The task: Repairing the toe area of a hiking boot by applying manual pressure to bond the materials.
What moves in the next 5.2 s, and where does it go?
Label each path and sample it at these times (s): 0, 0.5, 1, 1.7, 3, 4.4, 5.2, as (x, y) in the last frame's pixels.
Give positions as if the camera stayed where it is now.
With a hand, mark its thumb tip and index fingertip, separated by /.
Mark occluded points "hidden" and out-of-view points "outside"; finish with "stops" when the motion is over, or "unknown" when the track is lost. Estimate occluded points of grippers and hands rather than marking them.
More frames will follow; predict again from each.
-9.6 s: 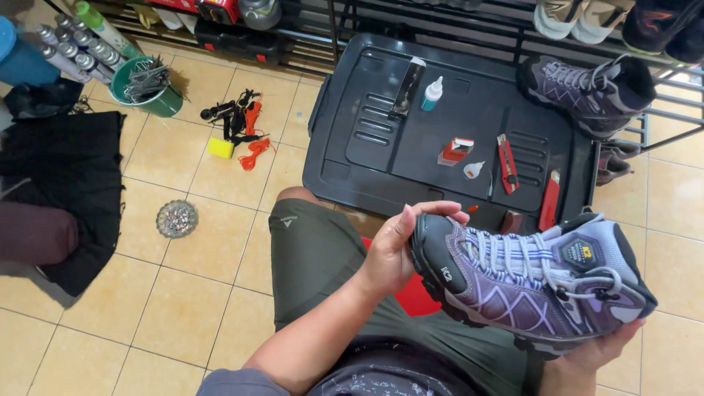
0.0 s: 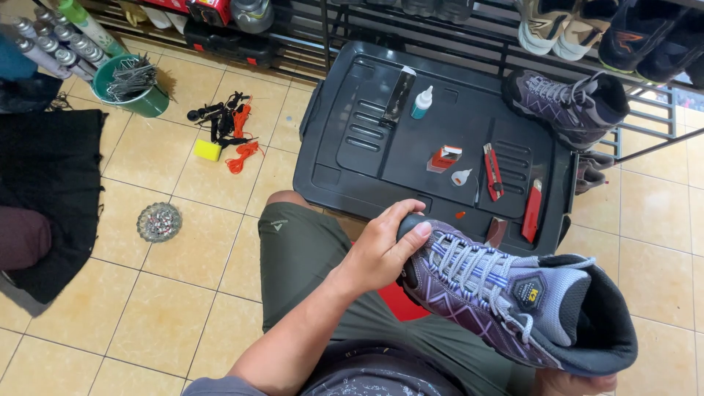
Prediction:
purple and gray hiking boot: (510, 299) (510, 298) (506, 294) (451, 268) (456, 261) (449, 257) (449, 256)
left hand: (426, 225)/(422, 204) (425, 224)/(421, 204) (423, 222)/(419, 203) (355, 208)/(378, 214) (378, 216)/(399, 216) stops

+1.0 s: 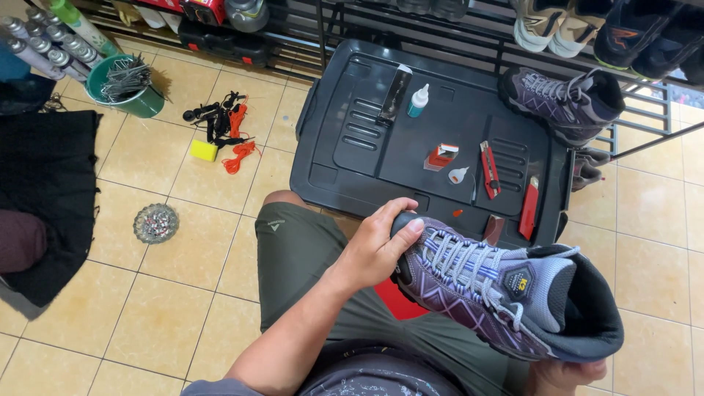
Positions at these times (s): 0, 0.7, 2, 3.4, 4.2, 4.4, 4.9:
purple and gray hiking boot: (503, 294) (448, 268) (453, 261) (446, 257) stops
left hand: (419, 223)/(415, 203) (352, 209)/(375, 214) (374, 216)/(396, 216) stops

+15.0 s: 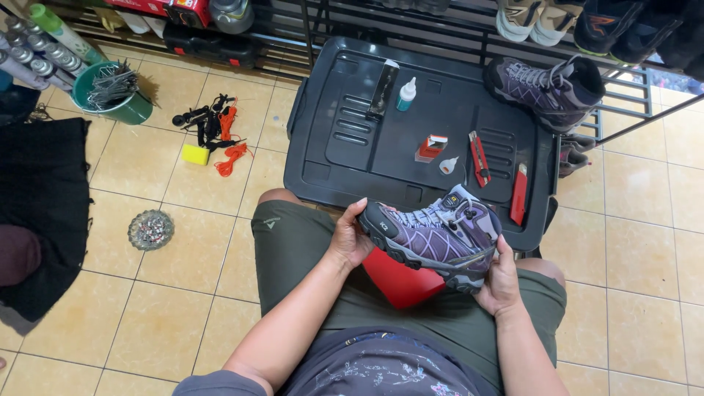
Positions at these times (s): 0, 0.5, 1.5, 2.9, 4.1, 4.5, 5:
purple and gray hiking boot: (433, 238) (431, 236) (423, 239) stops
left hand: (367, 199)/(386, 203) (369, 200)/(385, 202) (371, 200)/(378, 203) (369, 212)/(376, 207) (365, 209)/(371, 213) stops
right hand: (500, 232)/(463, 233) (494, 234)/(465, 233) (477, 247)/(461, 248) (345, 243)/(369, 207) stops

